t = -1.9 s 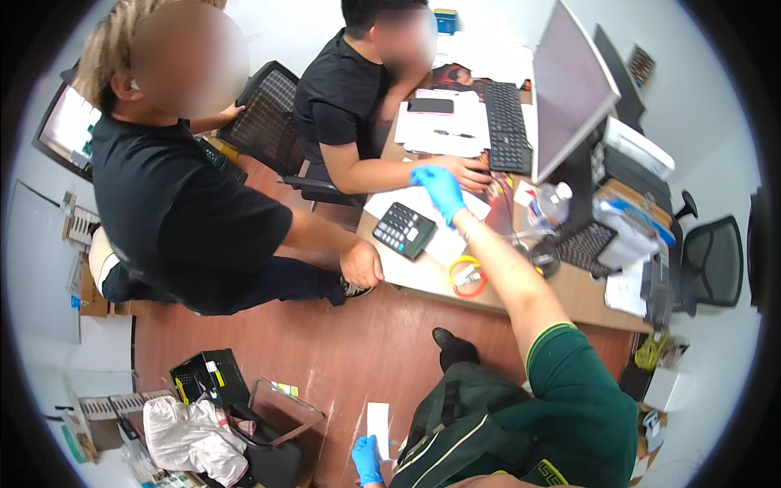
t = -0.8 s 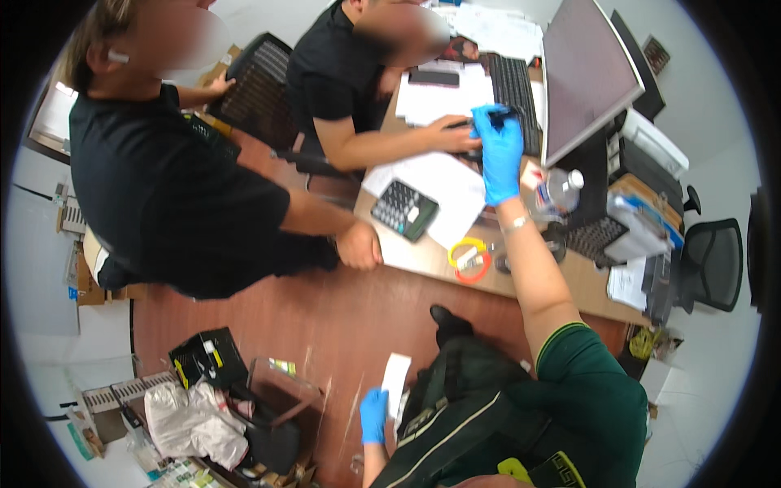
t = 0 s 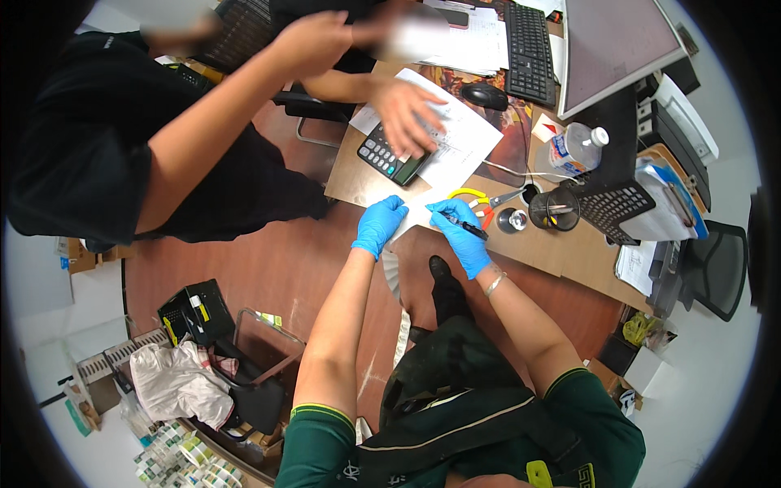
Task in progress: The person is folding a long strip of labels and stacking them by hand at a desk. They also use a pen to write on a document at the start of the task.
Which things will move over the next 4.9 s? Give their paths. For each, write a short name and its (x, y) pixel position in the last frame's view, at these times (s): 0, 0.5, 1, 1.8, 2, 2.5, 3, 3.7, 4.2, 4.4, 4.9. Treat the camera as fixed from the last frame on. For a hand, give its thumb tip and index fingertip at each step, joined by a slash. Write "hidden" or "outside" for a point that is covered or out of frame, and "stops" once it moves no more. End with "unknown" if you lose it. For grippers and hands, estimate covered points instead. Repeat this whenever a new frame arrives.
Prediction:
black pen: (463, 223) (458, 212) stops
right hand: (435, 215)/(435, 207) (427, 204)/(436, 205) stops

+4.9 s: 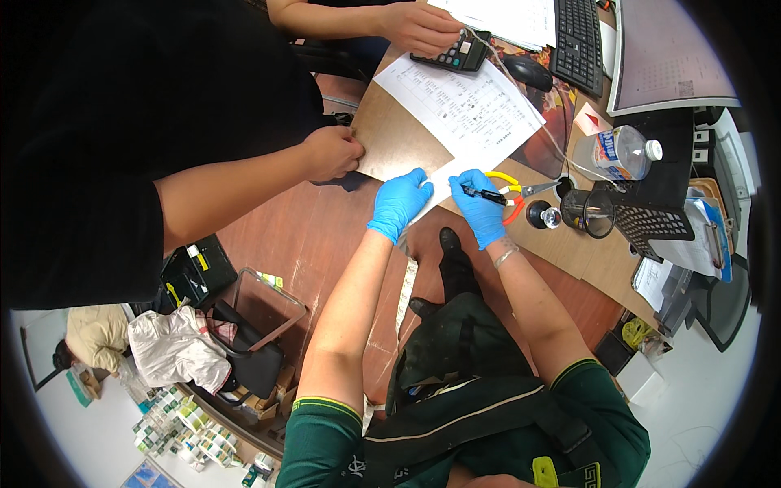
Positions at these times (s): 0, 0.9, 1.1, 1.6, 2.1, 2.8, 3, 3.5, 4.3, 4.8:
black pen: (486, 194) (493, 189) (489, 187) (499, 192) (485, 194) (486, 195) (487, 195) (492, 194) (522, 120) (522, 120)
long strip of labels: (439, 185) (441, 181) (440, 180) (443, 180) (443, 180) (442, 181) (442, 180) (443, 181) (397, 322) (360, 333)
left hand: (430, 187)/(421, 179) (430, 182)/(421, 177) (435, 183)/(427, 181) (480, 209)/(485, 200) (484, 209)/(492, 203) (429, 186)/(422, 178) (430, 184)/(420, 183) (431, 185)/(420, 180) (388, 332)/(382, 333) (354, 350)/(353, 345)
right hand: (452, 181)/(459, 184) (456, 176)/(465, 178) (455, 176)/(463, 179) (456, 183)/(460, 183) (461, 183)/(464, 185) (455, 179)/(464, 181) (456, 179)/(465, 181) (458, 176)/(466, 177) (491, 164)/(522, 132) (387, 377)/(371, 350)

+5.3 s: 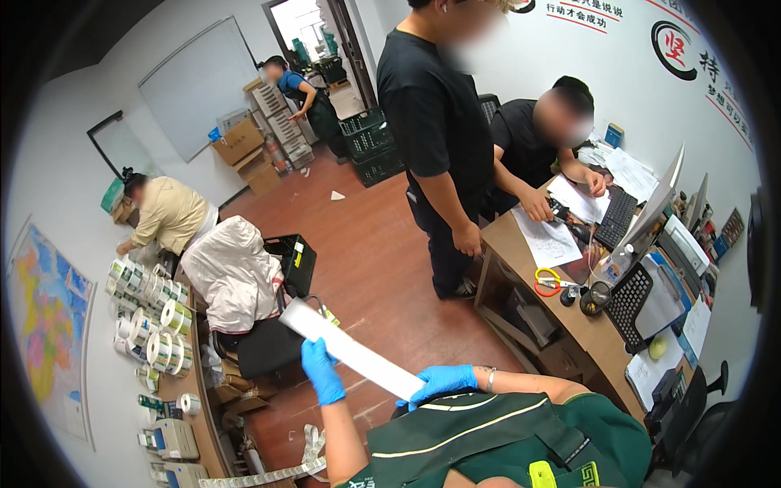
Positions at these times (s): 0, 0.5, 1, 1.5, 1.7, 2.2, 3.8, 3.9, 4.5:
long strip of labels: (354, 354) (384, 440) (432, 374) (438, 406) (396, 414) (250, 462) (227, 418) (227, 417) (176, 415)
left hand: (323, 340)/(324, 337) (282, 469)/(284, 461) (366, 441)/(373, 438) (417, 400)/(417, 398) (379, 408)/(373, 407) (188, 468)/(186, 462) (229, 419)/(230, 418) (227, 417)/(228, 415) (175, 414)/(170, 412)
right hand: (414, 399)/(407, 400) (471, 388)/(469, 392) (491, 315)/(482, 318) (426, 385)/(408, 383) (407, 420)/(374, 405) (331, 463)/(332, 467) (216, 403)/(207, 414) (214, 402)/(203, 414) (223, 428)/(196, 421)

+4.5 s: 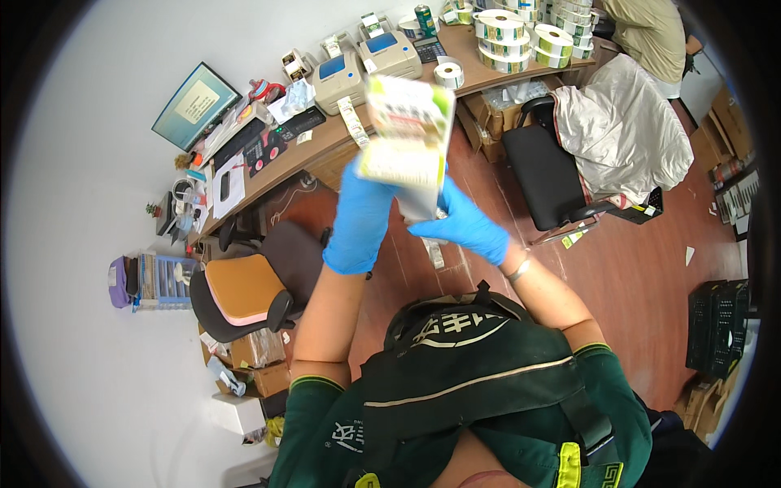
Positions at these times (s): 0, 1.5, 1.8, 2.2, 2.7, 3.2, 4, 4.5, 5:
long strip of labels: (409, 140) (428, 211) (423, 211) (311, 205) (440, 268) (437, 229) (416, 226) (461, 228) (450, 234)
left hand: (405, 159)/(406, 137) (423, 245)/(415, 212) (419, 211)/(421, 197) (228, 120)/(210, 110) (425, 261)/(424, 256) (427, 216)/(420, 193) (359, 190)/(373, 164) (444, 247)/(449, 236) (446, 226)/(453, 213)
right hand: (413, 228)/(415, 161) (433, 190)/(406, 179) (409, 224)/(397, 189) (422, 280)/(408, 291) (477, 265)/(460, 256) (443, 215)/(419, 188) (430, 186)/(399, 146) (453, 205)/(436, 136) (458, 205)/(423, 169)

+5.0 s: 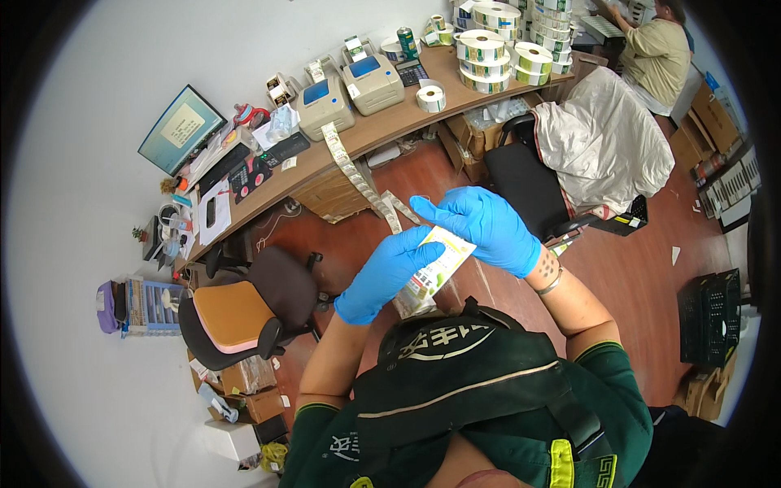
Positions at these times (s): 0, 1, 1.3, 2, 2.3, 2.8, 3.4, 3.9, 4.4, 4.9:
long strip of labels: (439, 262) (419, 211) (452, 209) (308, 140) (351, 222) (430, 275) (432, 244) (388, 252) (417, 284) (448, 204)
left hand: (435, 254)/(441, 241) (393, 238)/(403, 201) (443, 257)/(447, 225) (218, 91)/(230, 65) (435, 238)/(431, 187) (417, 269)/(420, 264) (427, 242)/(427, 219) (233, 334)/(294, 318) (401, 264)/(409, 256) (417, 236)/(439, 199)
right hand: (447, 234)/(412, 202) (427, 229)/(415, 212) (444, 214)/(426, 201) (425, 268)/(409, 265) (451, 299)/(442, 306) (450, 252)/(440, 245) (419, 241)/(397, 199) (468, 176)/(453, 156) (429, 275)/(396, 233) (478, 203)/(451, 191)

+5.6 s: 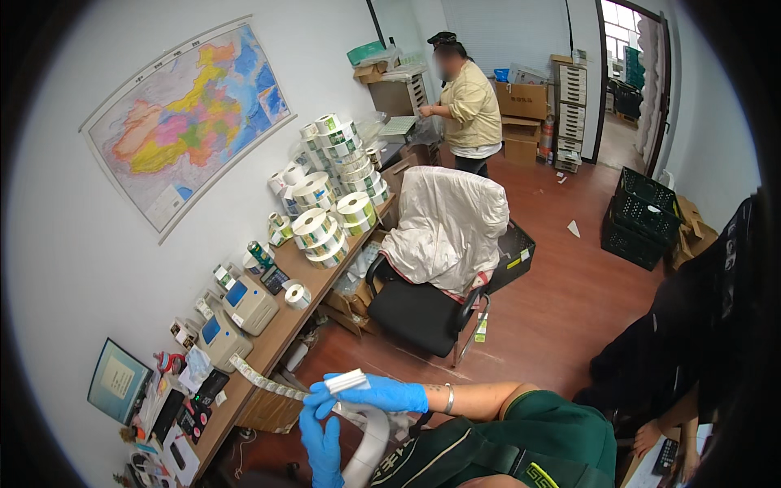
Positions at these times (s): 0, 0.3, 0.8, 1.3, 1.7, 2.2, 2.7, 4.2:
long strip of labels: (354, 396) (362, 389) (298, 374) (298, 337) (369, 331) (367, 265) (388, 247) (402, 218)
left hand: (333, 418)/(316, 399) (361, 411)/(357, 390) (285, 366)/(276, 350) (248, 302)/(236, 301) (367, 315)/(370, 313) (354, 261)/(355, 264) (379, 249)/(379, 249) (355, 273)/(346, 262)
right hand: (340, 396)/(312, 393) (352, 392)/(326, 390) (339, 419)/(327, 419) (376, 378)/(374, 385) (382, 334)/(375, 342) (367, 251)/(352, 251) (384, 241)/(365, 244) (400, 210)/(390, 193)

